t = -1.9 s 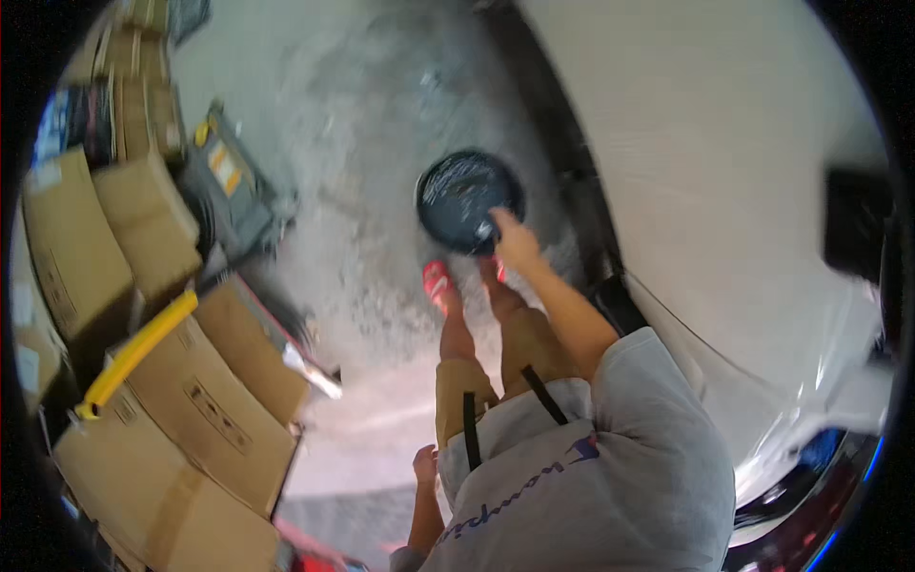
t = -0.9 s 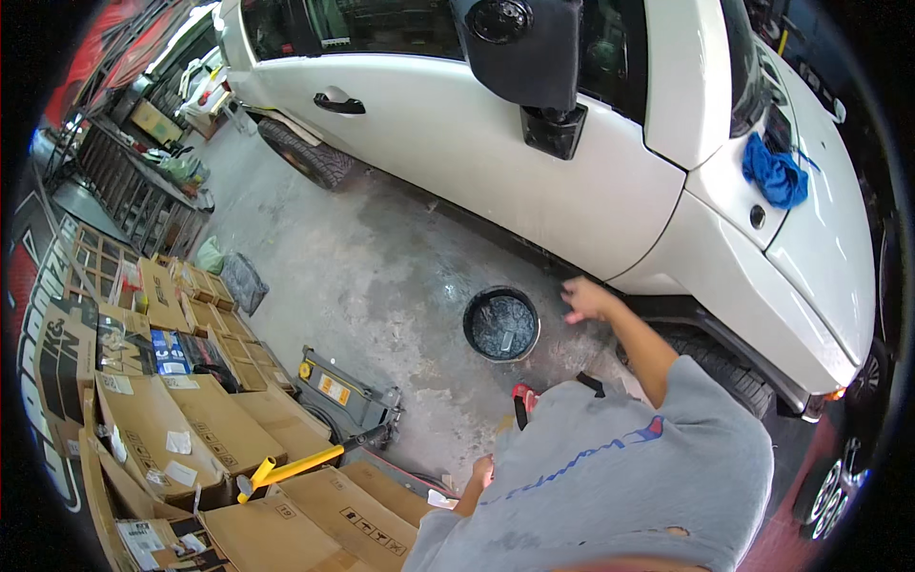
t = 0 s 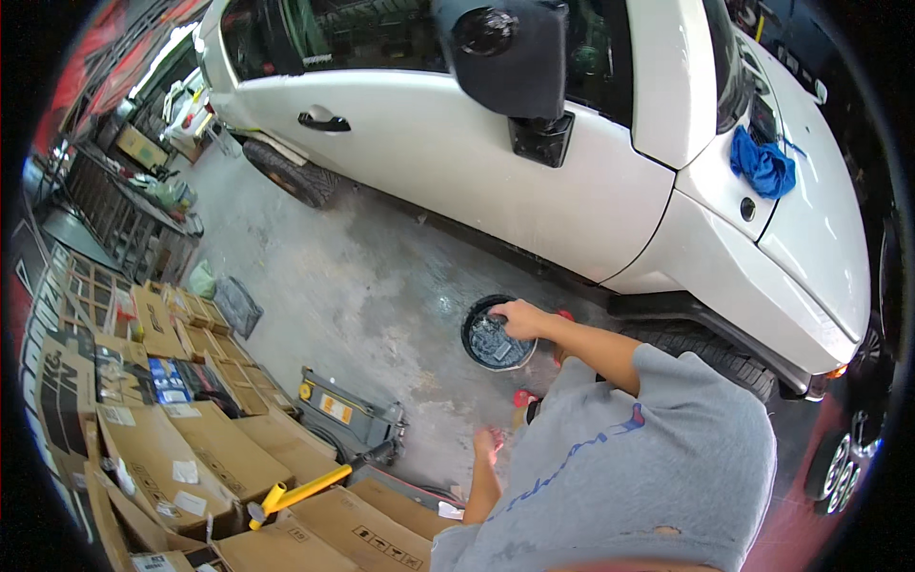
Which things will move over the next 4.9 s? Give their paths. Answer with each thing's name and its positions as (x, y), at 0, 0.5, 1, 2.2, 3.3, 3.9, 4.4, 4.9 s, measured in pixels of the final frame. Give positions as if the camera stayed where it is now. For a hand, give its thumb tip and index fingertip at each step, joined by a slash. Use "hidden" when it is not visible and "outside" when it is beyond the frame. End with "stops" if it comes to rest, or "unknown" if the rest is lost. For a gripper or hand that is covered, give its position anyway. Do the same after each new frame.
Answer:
dark gray sandpaper sheet: (496, 316) (561, 228) (566, 134) (568, 114) (552, 114) (547, 106) (538, 92) (555, 103)
left hand: (486, 424)/(492, 425) (363, 250)/(368, 259) outside outside outside outside outside outside
right hand: (505, 327)/(490, 316) (553, 224)/(543, 219) (553, 140)/(563, 99) (547, 121)/(552, 75) (540, 130)/(549, 74) (537, 117)/(546, 69) (532, 111)/(546, 58) (534, 112)/(550, 62)

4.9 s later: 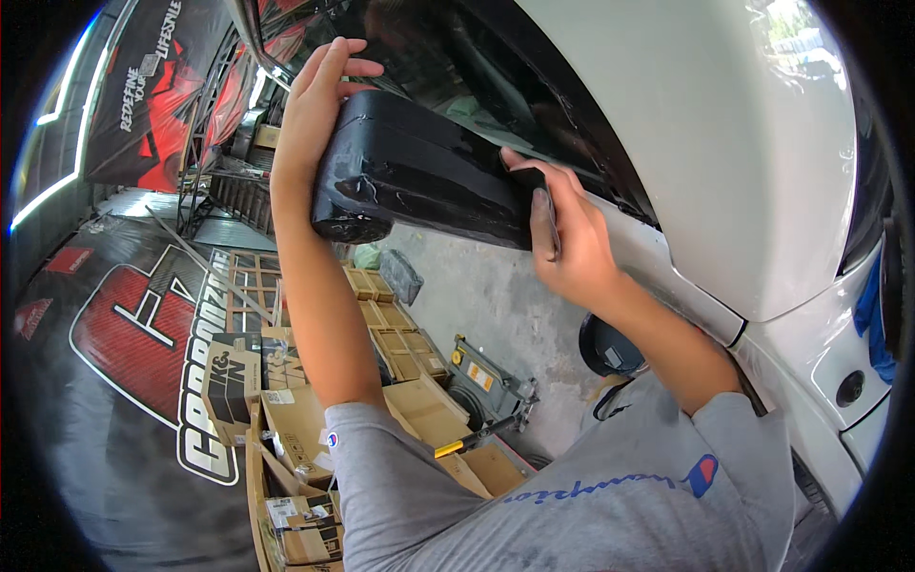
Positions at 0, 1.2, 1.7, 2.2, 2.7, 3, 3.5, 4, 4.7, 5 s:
dark gray sandpaper sheet: (542, 204) (499, 161) (500, 158) (525, 192) (575, 194) (585, 206) (573, 212) (576, 224) (564, 229) (653, 267)
left hand: (339, 40)/(364, 42) (346, 39)/(369, 41) (333, 39)/(359, 40) (319, 43)/(349, 41) (301, 44)/(343, 39) (305, 40)/(345, 35) (306, 34)/(345, 34) (304, 42)/(343, 36) (309, 38)/(350, 31) (300, 39)/(342, 37)
right hand: (524, 213)/(507, 145) (487, 173)/(444, 100) (494, 175)/(456, 111) (523, 208)/(506, 141) (571, 219)/(570, 178) (582, 219)/(583, 182) (575, 231)/(554, 174) (575, 230)/(566, 184) (558, 208)/(528, 166) (648, 259)/(637, 213)

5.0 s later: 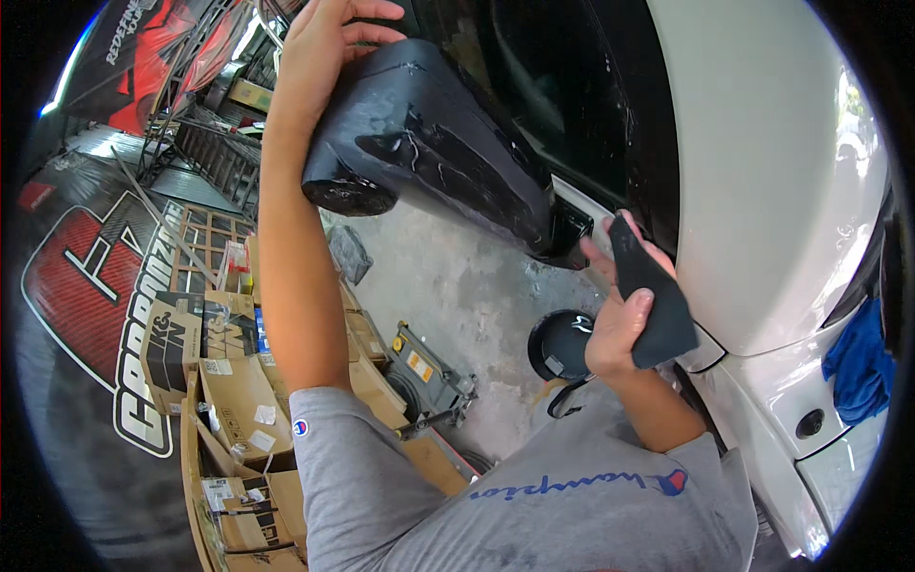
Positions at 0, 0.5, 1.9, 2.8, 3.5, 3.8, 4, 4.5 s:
dark gray sandpaper sheet: (650, 293) (591, 305) (557, 208) (513, 164) (524, 183) (500, 162) (505, 170) (492, 166)
right hand: (647, 285)/(643, 239) (580, 307)/(584, 250) (540, 203)/(531, 160) (497, 168)/(473, 119) (510, 188)/(493, 136) (491, 174)/(470, 117) (494, 182)/(473, 125) (484, 179)/(460, 119)

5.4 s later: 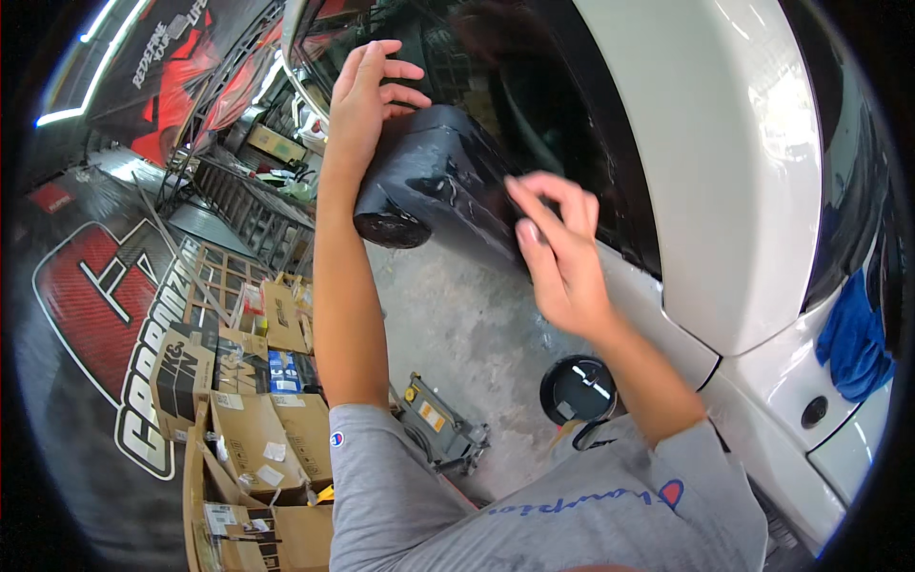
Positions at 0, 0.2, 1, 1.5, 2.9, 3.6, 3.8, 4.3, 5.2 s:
dark gray sandpaper sheet: (528, 219) (533, 233) (539, 248) (582, 287) (527, 219) (543, 221) (611, 208) (553, 55) (535, 95)
left hand: (371, 49)/(401, 49) (370, 47)/(398, 49) (363, 43)/(392, 46) (356, 47)/(384, 49) (366, 44)/(398, 44) (380, 44)/(413, 45) (380, 43)/(416, 44) (391, 36)/(431, 36) (398, 36)/(443, 40)
right hand: (520, 228)/(508, 186) (525, 241)/(515, 198) (537, 260)/(536, 225) (582, 291)/(576, 269) (517, 228)/(518, 190) (539, 219)/(520, 177) (670, 163)/(613, 121) (520, 71)/(536, 78) (498, 106)/(538, 110)

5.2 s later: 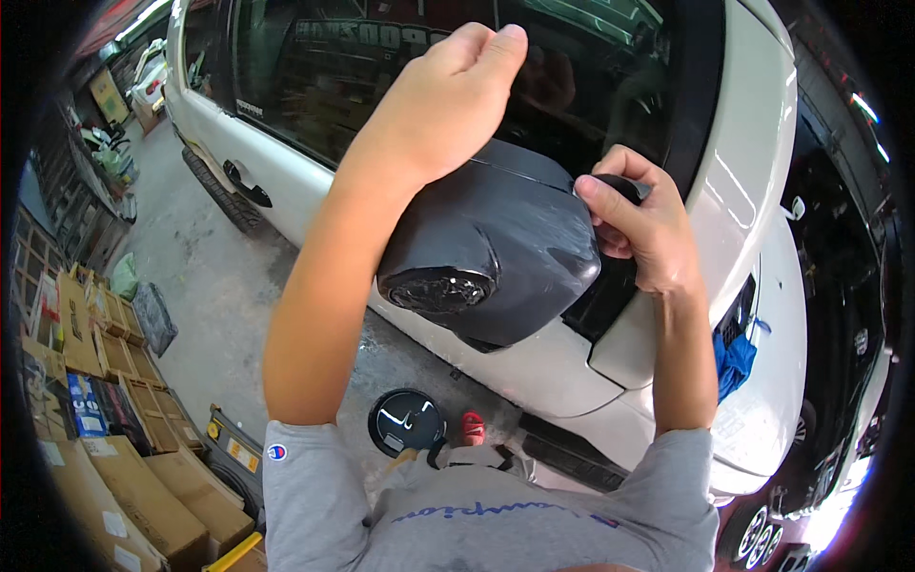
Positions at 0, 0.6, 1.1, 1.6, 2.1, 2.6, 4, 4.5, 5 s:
dark gray sandpaper sheet: (616, 189) (611, 176) (620, 190) (612, 193) (610, 202) (593, 161) (614, 192) (621, 215) (618, 215)
left hand: (511, 32)/(501, 57) (521, 34)/(510, 59) (523, 41)/(511, 64) (513, 33)/(506, 62) (497, 25)/(493, 55) (500, 22)/(498, 53) outside/(478, 32) (466, 5)/(467, 30) (493, 15)/(483, 45)
right hand: (578, 179)/(593, 194) (559, 167)/(580, 182) (567, 178)/(586, 192) (569, 178)/(579, 195) (573, 181)/(577, 199) (558, 158)/(569, 174) (582, 177)/(586, 195) (579, 197)/(591, 215) (578, 198)/(587, 215)

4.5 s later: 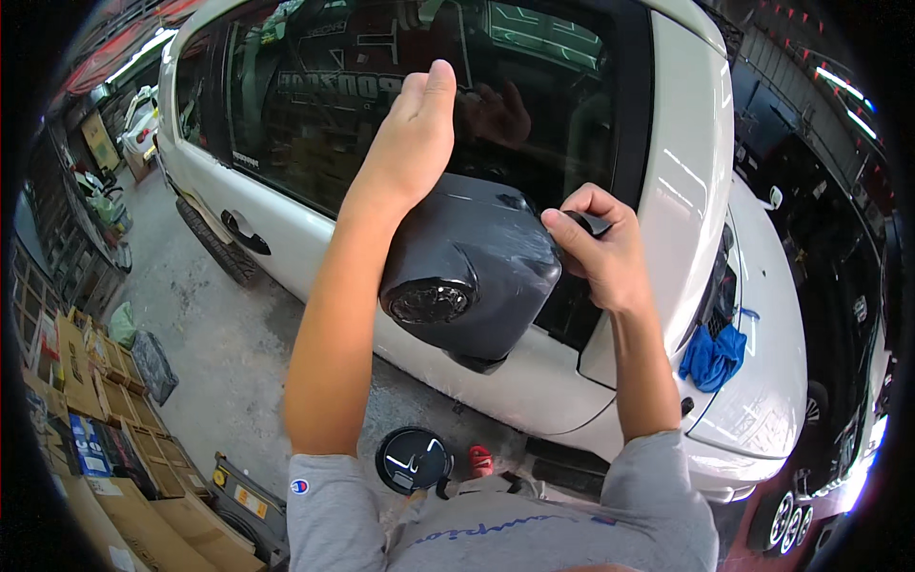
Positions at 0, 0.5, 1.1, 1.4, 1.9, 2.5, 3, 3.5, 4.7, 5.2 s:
dark gray sandpaper sheet: (582, 223) (580, 224) (587, 218) (573, 222) (564, 202) (556, 221) (548, 255) (535, 230) (503, 405) (545, 406)
left hand: (435, 63)/(439, 81) (457, 69)/(453, 93) (450, 71)/(444, 94) (455, 69)/(447, 97) (454, 63)/(446, 89) (438, 66)/(431, 93) (427, 67)/(422, 96) (421, 64)/(416, 92) (398, 53)/(387, 91) (389, 53)/(386, 95)
right hand: (544, 214)/(558, 228) (543, 214)/(554, 229) (555, 204)/(554, 213) (538, 205)/(549, 224) (531, 194)/(543, 208) (525, 206)/(533, 224) (521, 234)/(519, 250) (512, 223)/(520, 238) (504, 403)/(495, 382) (530, 415)/(523, 382)

